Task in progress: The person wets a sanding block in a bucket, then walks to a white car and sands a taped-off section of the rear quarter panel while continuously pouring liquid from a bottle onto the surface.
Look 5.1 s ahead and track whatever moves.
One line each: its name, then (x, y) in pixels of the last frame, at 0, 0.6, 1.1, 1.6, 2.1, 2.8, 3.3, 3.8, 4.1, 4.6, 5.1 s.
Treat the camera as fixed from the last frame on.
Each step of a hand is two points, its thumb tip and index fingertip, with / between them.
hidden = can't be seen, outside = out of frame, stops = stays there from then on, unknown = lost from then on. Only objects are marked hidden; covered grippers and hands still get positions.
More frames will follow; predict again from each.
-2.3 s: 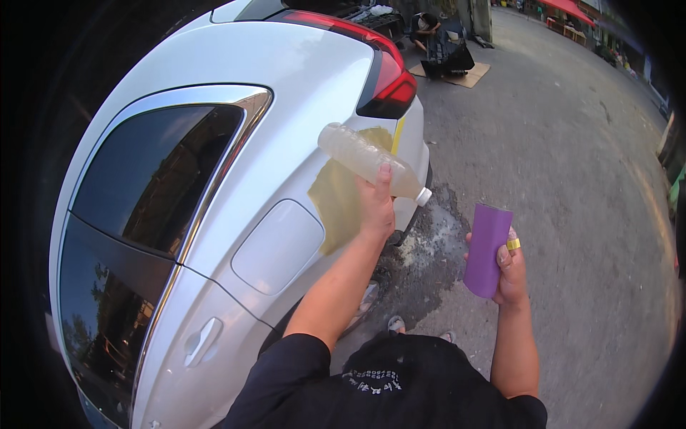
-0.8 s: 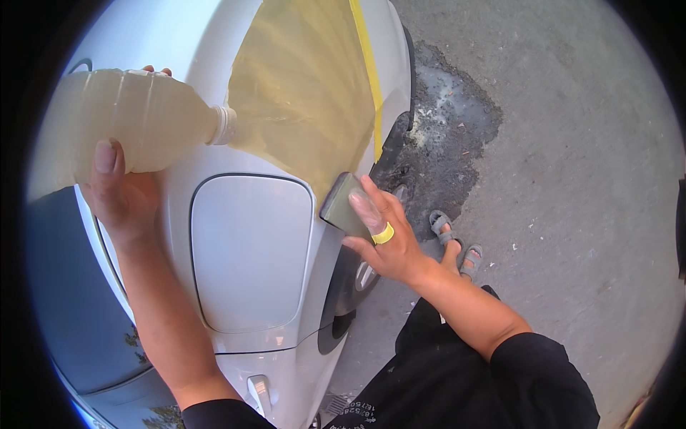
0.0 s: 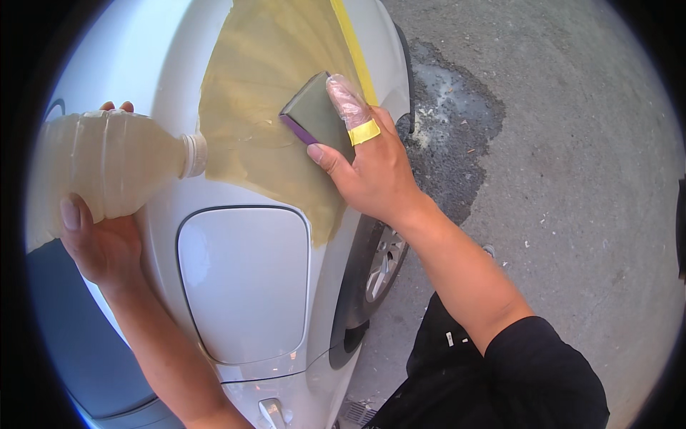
translucent plastic bottle: (107, 168) (104, 171) (116, 170) (114, 171) (115, 164) (119, 162) (116, 181) (106, 180) (108, 179) (111, 185) (108, 190)
sanding block with purple sandpaper: (325, 121) (328, 190) (347, 241) (337, 213) (342, 231) (343, 231) (348, 179) (346, 236) (364, 173) (348, 212) (335, 225)
left hand: (75, 201)/(86, 118) (83, 198)/(87, 121) (77, 204)/(96, 115) (56, 189)/(90, 113) (49, 193)/(84, 112) (53, 186)/(91, 110) (45, 205)/(86, 117) unknown
right hand: (319, 171)/(331, 107) (327, 219)/(329, 158) (343, 256)/(347, 208) (341, 245)/(344, 193) (356, 239)/(319, 226) (359, 251)/(335, 219) (351, 225)/(351, 171) (332, 262)/(349, 209) (340, 222)/(364, 163) (336, 245)/(356, 189) (329, 243)/(347, 186)

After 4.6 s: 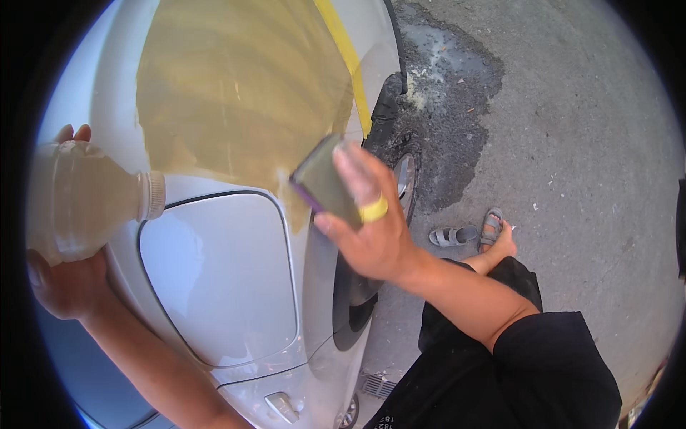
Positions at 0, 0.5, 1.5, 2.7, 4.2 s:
translucent plastic bottle: (81, 202) (79, 207) (80, 208) (75, 228) (74, 235)
sanding block with purple sandpaper: (330, 184) (316, 200) (317, 204) (326, 172) (298, 160)
right hand: (322, 222)/(336, 158) (313, 220)/(325, 155) (309, 230)/(323, 162) (317, 181)/(345, 120) (303, 195)/(299, 121)

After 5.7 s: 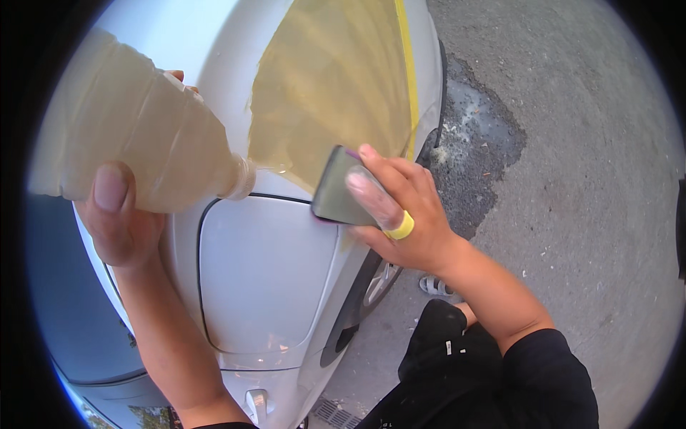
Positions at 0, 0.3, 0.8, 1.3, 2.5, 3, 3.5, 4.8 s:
translucent plastic bottle: (134, 137) (136, 138) (144, 134) (143, 133) (78, 142) (66, 138) stops
sanding block with purple sandpaper: (350, 191) (323, 168) (367, 213) (368, 212) (300, 140) (288, 111) (293, 181) (323, 54)
left hand: (115, 179)/(141, 70) (113, 176)/(142, 72) (118, 174)/(143, 70) (115, 171)/(142, 67) (95, 162)/(88, 86) (97, 146)/(83, 88) (98, 145)/(81, 85) (112, 156)/(86, 86)
right hand: (362, 227)/(351, 180) (352, 214)/(333, 158) (364, 237)/(370, 191) (365, 240)/(371, 198) (332, 198)/(302, 139) (313, 172)/(282, 104) (308, 204)/(285, 136) (312, 104)/(339, 30)

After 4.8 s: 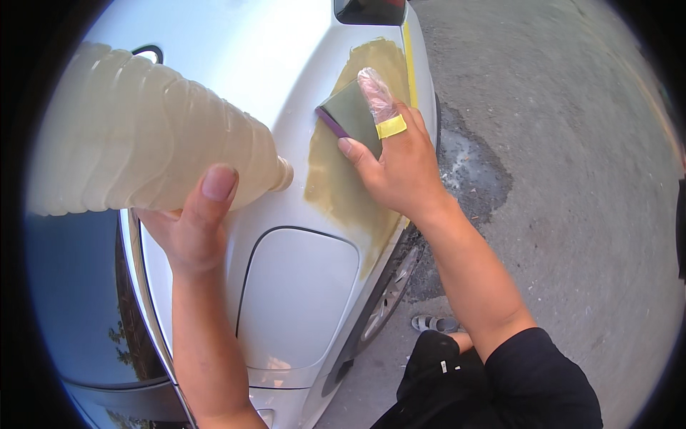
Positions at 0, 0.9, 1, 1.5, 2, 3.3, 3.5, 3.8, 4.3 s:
translucent plastic bottle: (152, 139) (159, 113) (161, 113) (158, 128) (164, 137) (174, 145) (171, 147) stops
sanding block with purple sandpaper: (356, 121) (338, 186) (342, 142) (349, 96) (331, 182) (367, 226) (335, 176) (337, 184) (345, 205)
left hand: (223, 175)/(169, 97) (224, 144)/(177, 75) (222, 142)/(175, 75) (205, 145)/(171, 80) (206, 149)/(173, 87) (208, 177)/(173, 98) (206, 173)/(175, 98) (212, 169)/(177, 94) (203, 165)/(172, 95)
right hand: (344, 160)/(369, 102) (336, 214)/(332, 162) (338, 178)/(340, 123) (341, 142)/(346, 88) (328, 210)/(327, 155) (358, 256)/(355, 216) (344, 229)/(337, 183) (343, 229)/(326, 191) (350, 244)/(335, 211)

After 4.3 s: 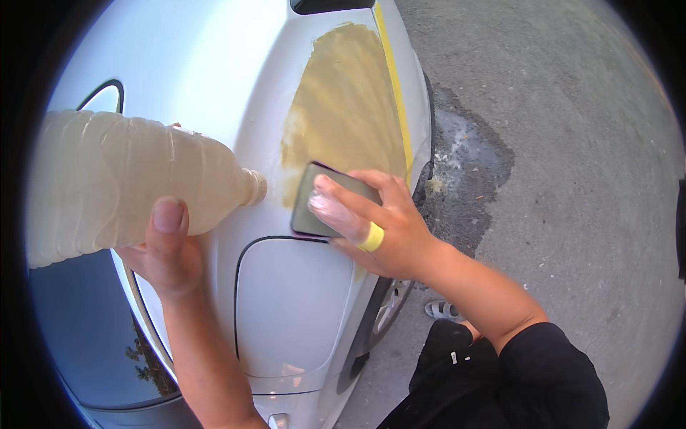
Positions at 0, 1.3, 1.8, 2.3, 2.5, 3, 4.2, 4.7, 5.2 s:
translucent plastic bottle: (136, 184) (143, 190) (158, 189) (147, 169) (147, 168) (135, 175) (124, 177) (114, 207) (117, 212)
sanding block with purple sandpaper: (333, 204) (361, 213) (378, 230) (374, 222) (321, 143) (341, 178) (320, 133) (318, 201) (319, 171)
left hand: (165, 197)/(133, 127) (180, 211)/(133, 135) (181, 211)/(144, 130) (168, 190)/(141, 114) (164, 189)/(136, 115) (175, 184)/(131, 115) (176, 182)/(131, 117) (191, 199)/(125, 129) (193, 202)/(127, 139)
right hand: (344, 243)/(320, 214) (355, 232)/(351, 186) (368, 245)/(368, 208) (369, 248)/(359, 217) (335, 198)/(308, 151) (346, 222)/(326, 183) (319, 186)/(311, 133) (319, 225)/(316, 169) (315, 197)/(325, 135)

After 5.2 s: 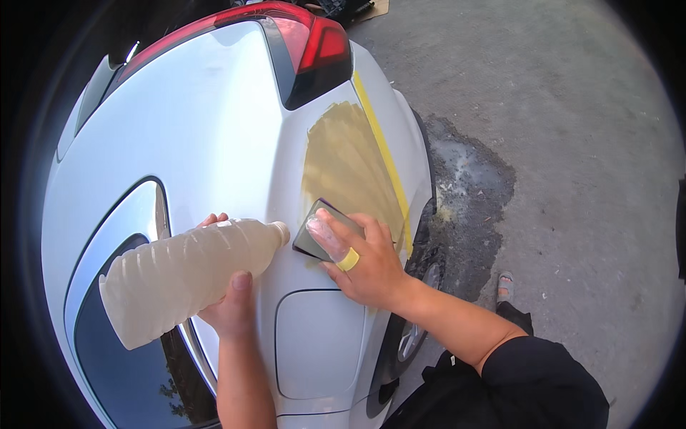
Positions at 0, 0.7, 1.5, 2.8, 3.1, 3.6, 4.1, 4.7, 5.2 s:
translucent plastic bottle: (191, 272) (186, 161) (188, 156) (202, 154) (206, 148) (213, 148) (228, 148) (234, 142) (221, 137)
sanding block with purple sandpaper: (327, 233) (334, 162) (331, 174) (329, 203) (339, 185) (350, 226) (370, 247) (366, 211) (348, 205)
left hand: (244, 266)/(188, 224) (214, 165)/(185, 129) (221, 157)/(188, 123) (230, 157)/(198, 121) (234, 158)/(200, 119) (247, 164)/(209, 121) (256, 165)/(216, 120) (262, 160)/(225, 114) (240, 151)/(211, 108)
right hand: (327, 252)/(327, 206) (327, 201)/(329, 156) (327, 207)/(331, 158) (328, 224)/(328, 177) (339, 217)/(337, 172) (353, 248)/(349, 199) (364, 267)/(361, 224) (366, 239)/(362, 193) (359, 241)/(343, 203)

